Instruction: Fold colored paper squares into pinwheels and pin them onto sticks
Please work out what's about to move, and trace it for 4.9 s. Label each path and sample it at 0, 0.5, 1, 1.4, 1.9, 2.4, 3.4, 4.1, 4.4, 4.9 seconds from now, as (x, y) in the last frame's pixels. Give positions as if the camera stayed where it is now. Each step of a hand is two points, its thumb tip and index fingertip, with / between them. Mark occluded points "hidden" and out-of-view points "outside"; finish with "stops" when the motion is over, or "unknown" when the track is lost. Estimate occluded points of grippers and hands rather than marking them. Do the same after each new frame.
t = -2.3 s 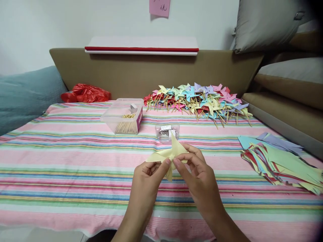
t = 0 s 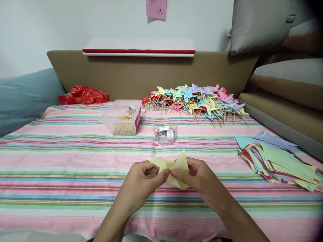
yellow paper pinwheel: (173, 169) (179, 156) (172, 159) (164, 157) (161, 157) (167, 156) (169, 157) (170, 160) (171, 161) (131, 146)
left hand: (173, 169)/(161, 183) (169, 161)/(174, 160) (174, 159)/(173, 168) (162, 153)/(163, 158) (158, 152)/(158, 161) (168, 158)/(167, 168) (172, 160)/(164, 175) (174, 161)/(168, 176) (174, 162)/(168, 176) (129, 144)/(131, 144)
right hand: (171, 169)/(168, 170) (180, 155)/(175, 156) (176, 157)/(169, 157) (184, 159)/(183, 148) (170, 172)/(165, 174) (174, 162)/(174, 164) (173, 163)/(175, 165) (174, 163)/(170, 164) (174, 163)/(171, 165) (182, 147)/(180, 149)

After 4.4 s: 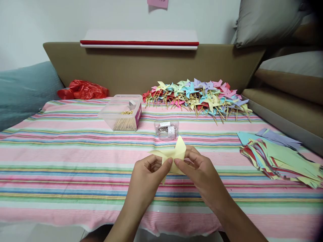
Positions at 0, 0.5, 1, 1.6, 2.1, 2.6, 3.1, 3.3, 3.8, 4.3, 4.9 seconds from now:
yellow paper pinwheel: (172, 156) (131, 141) (108, 145) (94, 150) (97, 148) (128, 143) (149, 143) (152, 146) (158, 148) (174, 151) (177, 153)
left hand: (175, 158)/(168, 171) (129, 139)/(131, 139) (103, 145)/(106, 141) (88, 148)/(97, 146) (93, 148)/(98, 147) (126, 144)/(126, 141) (146, 143)/(146, 140) (150, 145)/(151, 145) (158, 146)/(157, 150) (175, 155)/(170, 168) (177, 160)/(174, 169)
right hand: (175, 158)/(172, 161) (184, 143)/(181, 145) (156, 132)/(159, 130) (158, 136)/(160, 132) (170, 128)/(172, 130) (203, 159)/(196, 151) (199, 168)/(191, 155) (201, 166)/(192, 156) (199, 158)/(194, 159) (179, 162)/(177, 163) (182, 163)/(181, 163)

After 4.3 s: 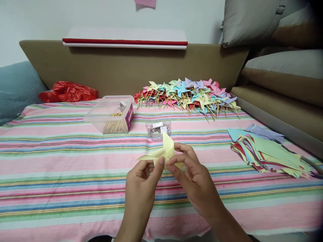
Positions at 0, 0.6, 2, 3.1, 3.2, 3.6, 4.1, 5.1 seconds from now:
yellow paper pinwheel: (165, 154) (167, 155) (174, 157) (177, 177) (177, 175) (168, 163) (164, 126) (180, 123)
small metal pin: hidden hidden hidden (175, 168) (175, 167) hidden hidden (179, 124)
left hand: (166, 158)/(161, 171) (168, 162)/(165, 173) (169, 166)/(169, 155) (166, 180)/(177, 175) (165, 178)/(177, 174) (163, 167)/(159, 151) (60, 106)/(73, 122) (117, 118)/(115, 117)
right hand: (170, 165)/(168, 166) (173, 165)/(172, 166) (176, 161)/(173, 149) (182, 171)/(178, 172) (181, 170)/(177, 171) (177, 161)/(174, 162) (165, 125)/(165, 126) (180, 121)/(177, 125)

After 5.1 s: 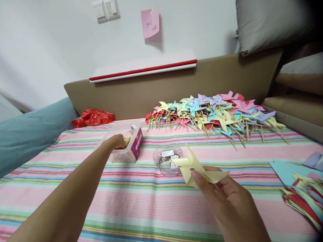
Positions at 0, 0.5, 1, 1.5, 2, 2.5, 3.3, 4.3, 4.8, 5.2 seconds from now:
yellow paper pinwheel: (194, 168) (193, 168) (190, 168) (189, 169) (188, 168) (187, 168) (188, 168) (173, 232) outside outside
small metal pin: (192, 169) (191, 170) (189, 169) (187, 170) (186, 169) (186, 169) (187, 170) (164, 209) outside outside
wooden stick: hidden hidden hidden hidden hidden hidden (121, 131) (159, 201) (153, 216) (150, 227)
right hand: (193, 170)/(191, 167) (192, 169)/(188, 166) (191, 168)/(186, 166) (189, 168)/(186, 166) (189, 168)/(186, 167) (189, 168)/(186, 168) (189, 170)/(186, 168) (176, 235)/(176, 227) outside outside

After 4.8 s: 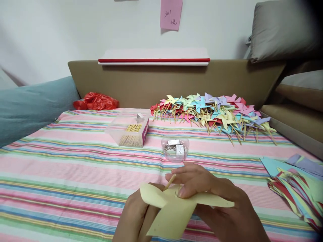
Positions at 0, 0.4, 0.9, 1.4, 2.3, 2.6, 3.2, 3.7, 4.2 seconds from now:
yellow paper pinwheel: (178, 204) (171, 207) (170, 209) (173, 183) (181, 187) (179, 187) (183, 178) (163, 148) (169, 150)
small metal pin: (176, 194) (171, 197) hidden hidden hidden hidden hidden (163, 147) (168, 149)
wooden stick: (169, 184) (168, 190) (168, 195) hidden hidden hidden (158, 181) (158, 169) (163, 171)
left hand: (163, 198)/(169, 204) (159, 198)/(166, 203) (160, 205)/(165, 204) (154, 198)/(165, 198) (139, 191)/(154, 185) (136, 190)/(152, 180) (141, 188)/(152, 176) (158, 179)/(163, 188) (164, 182)/(168, 188)
right hand: (180, 202)/(178, 199) (177, 212)/(172, 205) (177, 209)/(176, 201) (176, 181)/(176, 179) (190, 180)/(195, 161) (192, 181)/(188, 183) (186, 175)/(186, 176) (185, 163)/(177, 163) (193, 158)/(180, 160)

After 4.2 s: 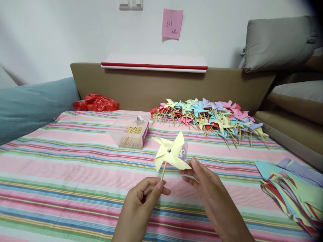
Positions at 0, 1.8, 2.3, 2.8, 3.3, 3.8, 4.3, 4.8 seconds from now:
light green paper square: (306, 189) (306, 189) (306, 189) (285, 178) (253, 161) (184, 170) (174, 164) (168, 160)

